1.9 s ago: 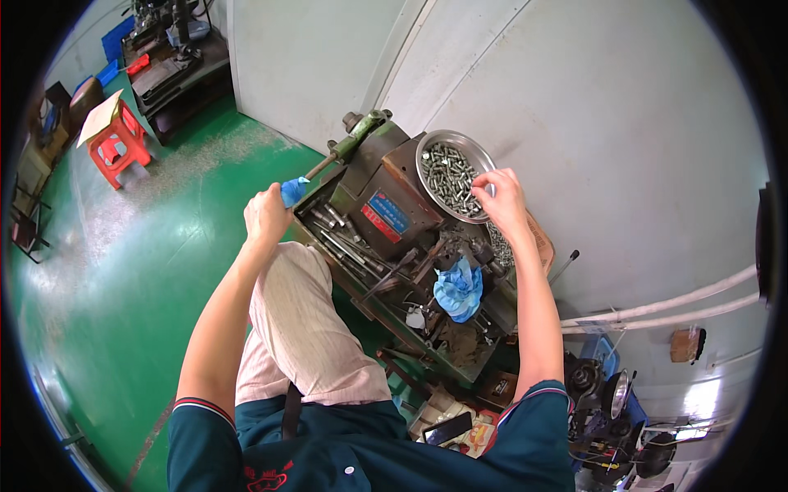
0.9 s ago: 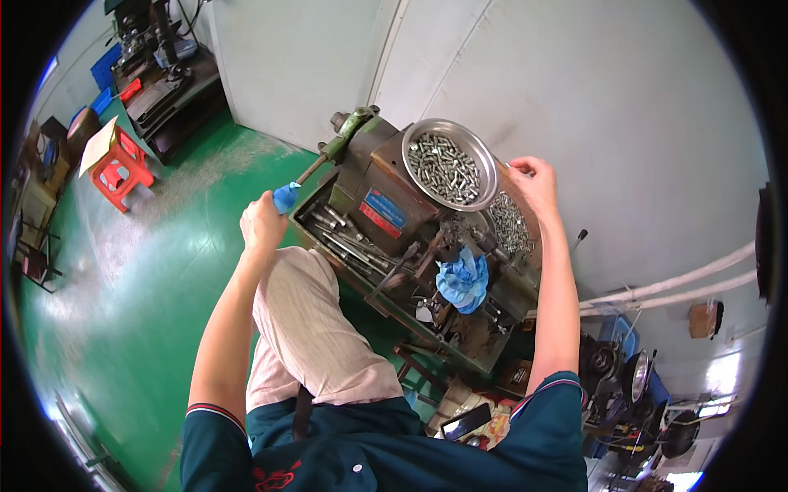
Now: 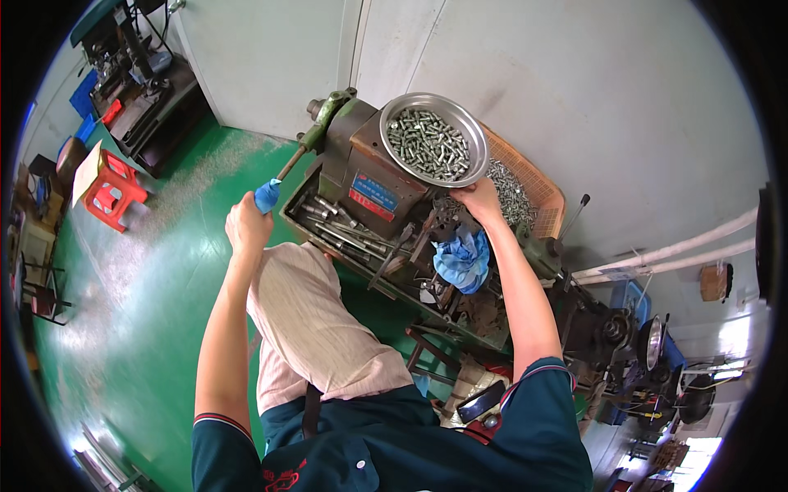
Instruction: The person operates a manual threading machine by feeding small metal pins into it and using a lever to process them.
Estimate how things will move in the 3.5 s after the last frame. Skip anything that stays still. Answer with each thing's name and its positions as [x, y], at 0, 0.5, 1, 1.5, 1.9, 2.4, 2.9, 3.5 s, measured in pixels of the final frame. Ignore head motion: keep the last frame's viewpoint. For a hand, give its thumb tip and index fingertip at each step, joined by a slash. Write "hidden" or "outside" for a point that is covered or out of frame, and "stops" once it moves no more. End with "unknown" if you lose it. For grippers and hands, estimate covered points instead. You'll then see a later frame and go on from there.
lever with blue-wrapped handle: [283, 159] [274, 154] stops
metal lever with black knob: [576, 215] [576, 215] [575, 249] [571, 269] [570, 269] [570, 269] [578, 263] [572, 212]
right hand: [453, 194]/[452, 184] [469, 183]/[470, 179] [581, 240]/[586, 244] [579, 280]/[590, 297] [579, 280]/[588, 298] [579, 282]/[587, 299] [583, 267]/[594, 271] [454, 191]/[454, 179]

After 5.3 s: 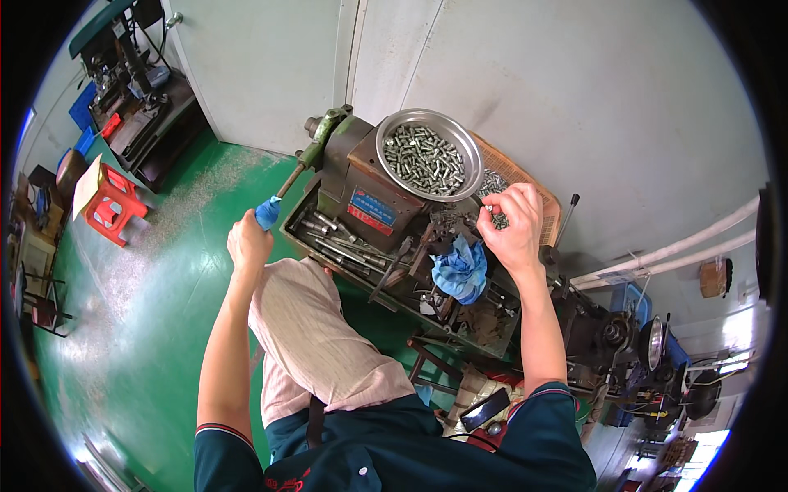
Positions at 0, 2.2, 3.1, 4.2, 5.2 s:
small metal pin: [481, 203] [434, 267] hidden hidden hidden
right hand: [489, 211]/[490, 205] [434, 268]/[442, 265] [497, 171]/[501, 166] [499, 146]/[500, 142] [452, 206]/[452, 197]

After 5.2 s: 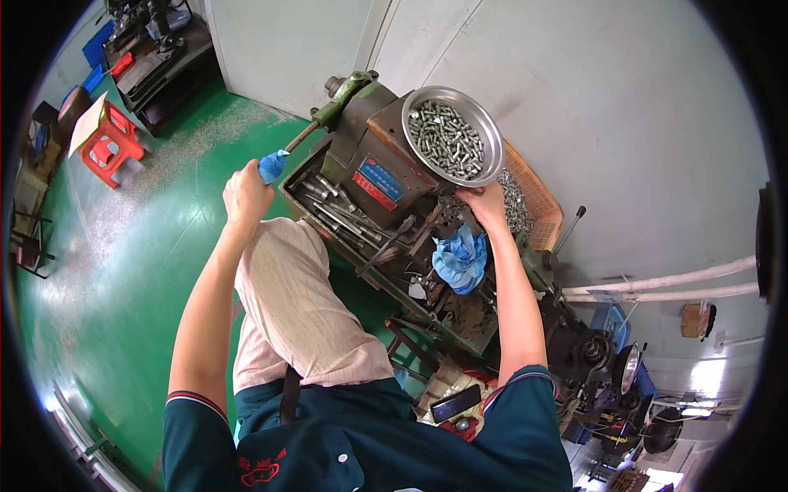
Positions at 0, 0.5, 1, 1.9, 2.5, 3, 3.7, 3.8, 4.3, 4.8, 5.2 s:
lever with blue-wrapped handle: [300, 137] [293, 132] [282, 122] [281, 123] [281, 123] [281, 122] [281, 123] [282, 125] [300, 136] stops
metal lever with black knob: [570, 229] [570, 229] [570, 232] [562, 284] [562, 283] [563, 282] [575, 239] stops
small metal pin: hidden hidden hidden hidden hidden hidden hidden hidden hidden [463, 147] [483, 141]
left hand: [262, 182]/[257, 175] [250, 173]/[250, 162] [236, 158]/[240, 145] unknown
right hand: [460, 192]/[461, 184] [458, 191]/[460, 180] [567, 221]/[570, 221] [569, 298]/[575, 317] [568, 299]/[574, 318] [569, 296]/[578, 308] [461, 187]/[462, 175] [460, 189]/[460, 176] [492, 188]/[492, 183] [469, 149]/[473, 142] [492, 145]/[490, 138]

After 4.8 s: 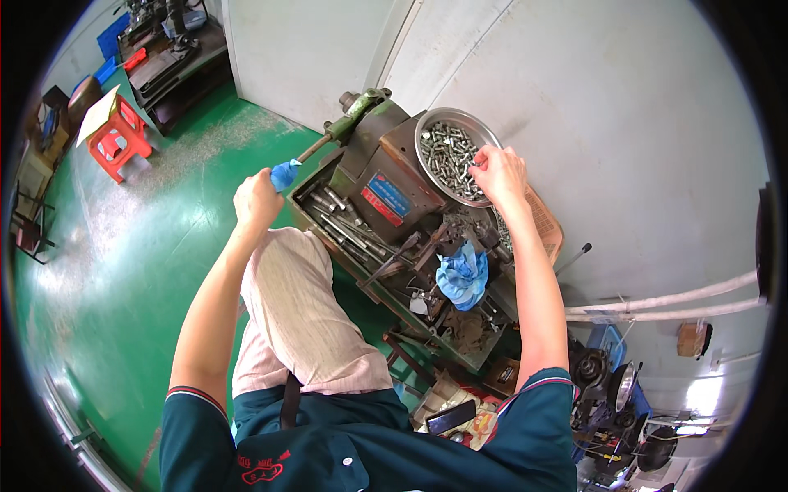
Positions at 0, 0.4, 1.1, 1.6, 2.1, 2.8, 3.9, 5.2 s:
lever with blue-wrapped handle: [314, 148] [314, 148] [314, 148] [313, 148] [310, 134] [298, 128] [294, 134] [297, 138]
metal lever with black knob: [574, 260] [574, 260] [574, 260] [574, 260] [574, 260] hidden [560, 305] [577, 261]
small metal pin: [470, 167] [489, 162] hidden hidden hidden hidden hidden hidden
right hand: [476, 169]/[480, 163] [498, 166]/[497, 160] [469, 215]/[468, 206] [464, 212]/[465, 201] [480, 206]/[482, 192] [582, 272]/[586, 279] [565, 319]/[571, 337] [464, 211]/[465, 199]

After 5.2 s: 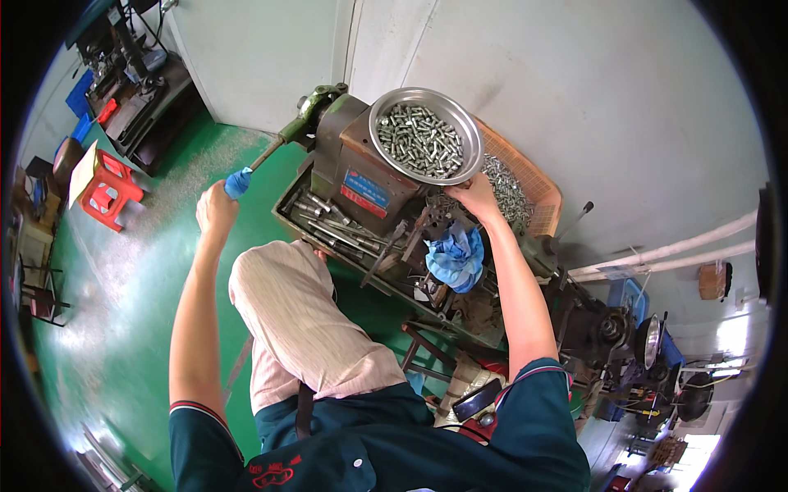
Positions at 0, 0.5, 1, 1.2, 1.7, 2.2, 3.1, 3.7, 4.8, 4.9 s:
metal lever with black knob: [575, 221] [575, 221] [575, 221] [575, 221] [575, 221] [575, 221] [575, 221] [575, 221] [568, 262] [568, 265]
left hand: [228, 199]/[230, 188] [245, 211]/[244, 203] [244, 209]/[244, 201] [244, 209]/[243, 202] [243, 210]/[243, 202] [244, 210]/[243, 204] [245, 209]/[244, 201] [244, 208]/[244, 201] [221, 192]/[223, 182] [221, 192]/[223, 182]
right hand: [448, 190]/[447, 177] [471, 191]/[471, 183] [494, 186]/[496, 180] [493, 187]/[495, 181] [496, 138]/[504, 136] [436, 158]/[442, 152] [449, 191]/[452, 184] [446, 190]/[445, 181] [578, 275]/[589, 289] [577, 278]/[588, 295]

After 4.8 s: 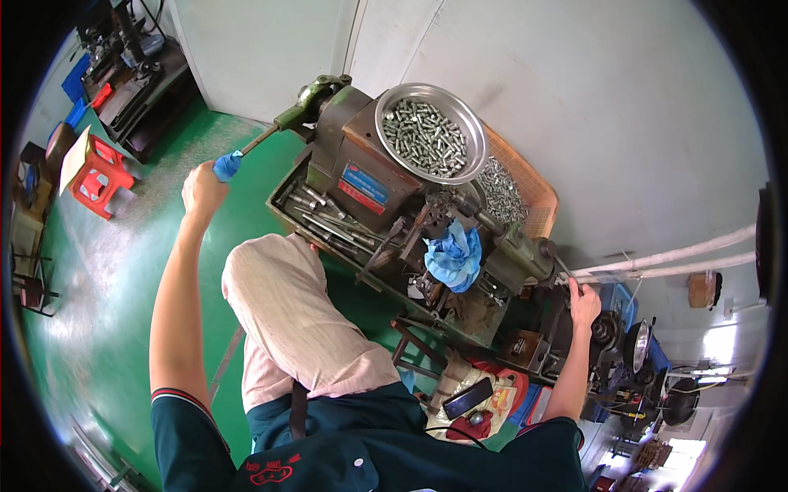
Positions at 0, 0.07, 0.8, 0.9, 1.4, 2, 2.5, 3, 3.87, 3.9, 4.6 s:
lever with blue-wrapped handle: [257, 140] [259, 140] [258, 139] [259, 139] [260, 140] [260, 139] [261, 141] [280, 151] stops
metal lever with black knob: [563, 266] [563, 268] [562, 269] [562, 269] [560, 269] [575, 219] stops
small metal pin: hidden hidden hidden hidden hidden hidden hidden hidden [456, 107] [472, 109] hidden
left hand: [216, 180]/[218, 170] [216, 180]/[218, 170] [215, 179]/[218, 168] [215, 179]/[218, 168] [218, 178]/[221, 167] [216, 178]/[219, 167] [218, 183]/[220, 173] [241, 202]/[240, 194] stops
right hand: [572, 279]/[581, 293] [571, 281]/[581, 298] [570, 283]/[579, 301] [569, 283]/[579, 301] [569, 285]/[577, 303] [536, 210]/[545, 202] [450, 184]/[449, 172] [473, 185]/[474, 177] [466, 106]/[465, 104] [483, 105]/[481, 103] [448, 188]/[450, 180]

